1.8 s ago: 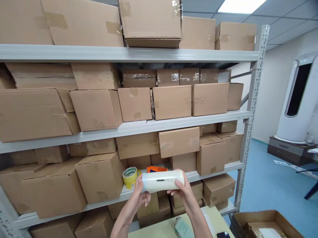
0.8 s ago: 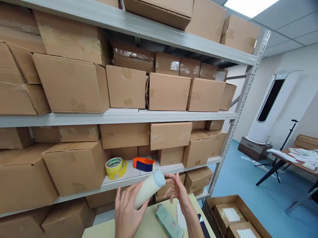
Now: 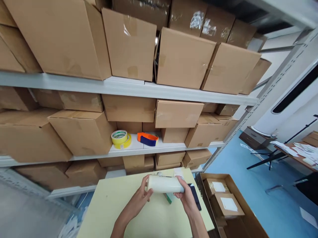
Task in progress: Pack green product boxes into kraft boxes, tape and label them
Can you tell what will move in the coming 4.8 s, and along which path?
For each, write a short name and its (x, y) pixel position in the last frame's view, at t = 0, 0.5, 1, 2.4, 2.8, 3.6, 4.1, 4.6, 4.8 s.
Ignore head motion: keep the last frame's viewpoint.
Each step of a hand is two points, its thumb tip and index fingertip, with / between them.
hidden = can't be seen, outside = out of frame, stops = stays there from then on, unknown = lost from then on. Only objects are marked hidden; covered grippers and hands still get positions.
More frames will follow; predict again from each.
white bottle with pale blue cap: (165, 184) (170, 208) (181, 216) (196, 207) (183, 198) (162, 183) (158, 186) (155, 188) (154, 189)
green product box: (169, 197) (169, 197) (169, 197) (170, 176) (157, 177) (142, 193) (140, 191) (139, 189) (138, 188)
left hand: (151, 187)/(151, 176) (160, 200)/(159, 196) (170, 203)/(171, 200) (155, 183)/(156, 180) (149, 201)/(156, 197) (142, 207)/(151, 198) (143, 207)/(152, 195) (143, 205)/(150, 192) (143, 207)/(149, 193)
right hand: (179, 178)/(177, 179) (186, 200)/(178, 202) (194, 214)/(191, 219) (210, 211)/(207, 214) (197, 197)/(195, 202) (169, 179)/(171, 175) (157, 187)/(154, 175) (154, 189)/(150, 177) (156, 194)/(151, 181)

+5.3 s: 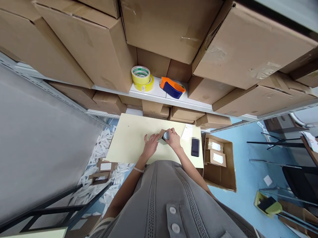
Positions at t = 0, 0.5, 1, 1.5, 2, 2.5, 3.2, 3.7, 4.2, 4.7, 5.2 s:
green product box: (164, 137) (166, 139) (168, 137) (168, 137) (167, 137) (168, 137) (167, 138) (148, 130) (133, 127) stops
left hand: (157, 142)/(161, 136) (161, 142)/(161, 134) (165, 141)/(168, 135) (164, 140)/(168, 135) (165, 140)/(167, 134) (165, 142)/(167, 136) (163, 142)/(166, 137) (144, 134)/(146, 129) (127, 130)/(128, 126) (120, 135)/(119, 128) (86, 220)/(68, 221)
right hand: (167, 140)/(167, 133) (172, 138)/(170, 133) (172, 142)/(173, 133) (173, 139)/(171, 133) (171, 138)/(170, 134) (171, 138)/(170, 134) (171, 137)/(170, 134) (150, 129)/(149, 126) (134, 126)/(135, 120) (142, 131)/(144, 121) (131, 166)/(127, 151)

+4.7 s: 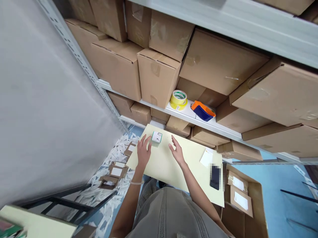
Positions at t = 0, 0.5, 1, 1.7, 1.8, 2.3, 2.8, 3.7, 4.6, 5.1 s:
kraft box with white labels: hidden hidden hidden hidden hidden hidden hidden hidden outside (203, 191)
left hand: (151, 143)/(151, 137) (113, 221)/(100, 215) unknown
right hand: (170, 145)/(172, 136) (158, 176)/(156, 161) outside unknown

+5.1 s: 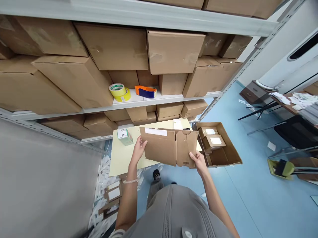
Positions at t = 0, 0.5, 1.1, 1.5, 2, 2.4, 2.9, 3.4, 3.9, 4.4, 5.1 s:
kraft box with white labels: (168, 146) (157, 141) (158, 137) stops
left hand: (146, 141)/(143, 136) (143, 147)/(138, 143) (148, 148)/(140, 139) (146, 144)/(140, 136) (149, 143)/(145, 136) (150, 147)/(150, 145) (150, 147)/(152, 147) (150, 147)/(150, 146) (149, 141)/(148, 141) (148, 140)/(140, 132) (149, 141)/(147, 138)
right hand: (190, 153)/(187, 151) (176, 139)/(173, 133) (169, 135)/(165, 132) (177, 136)/(174, 132) (174, 143)/(172, 135) (174, 142)/(171, 133) (172, 141)/(170, 134) (170, 141)/(168, 138) (171, 135)/(169, 133) (171, 134)/(170, 125) (172, 136)/(169, 132)

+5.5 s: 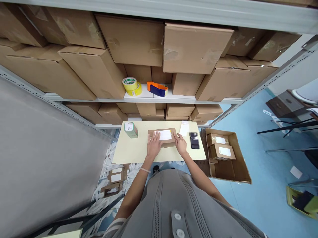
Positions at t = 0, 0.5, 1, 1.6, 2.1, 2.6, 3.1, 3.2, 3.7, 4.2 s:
orange and blue tape dispenser: (158, 89) (158, 89) (155, 89) (163, 106) (174, 130) (174, 130) (169, 131) (167, 131) (161, 132) (160, 132)
left hand: (162, 142)/(160, 133) (164, 143)/(164, 134) (164, 143)/(163, 134) (164, 143)/(163, 134) (165, 142)/(164, 134) (164, 131)/(165, 133) (157, 131)/(156, 133) (153, 131)/(152, 133) (147, 133)/(146, 138) (148, 135)/(147, 139)
right hand: (176, 139)/(173, 133) (174, 132)/(172, 130) (160, 92)/(160, 88) (169, 102)/(169, 109) (178, 120)/(183, 128) (179, 121)/(183, 128) (173, 121)/(178, 128) (171, 121)/(176, 129) (163, 122)/(169, 129) (163, 122)/(169, 130)

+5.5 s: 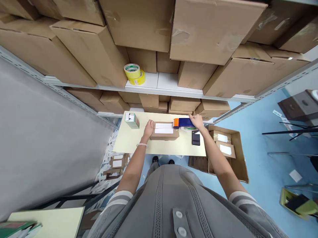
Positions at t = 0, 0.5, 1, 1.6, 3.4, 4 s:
orange and blue tape dispenser: (184, 123) (189, 126) (187, 126) (189, 139) (165, 82) (165, 82)
right hand: (189, 115)/(191, 123) (193, 119)/(195, 125) (190, 118)/(192, 121) (195, 133)/(195, 135) (178, 108)/(179, 106) (175, 122)/(174, 123)

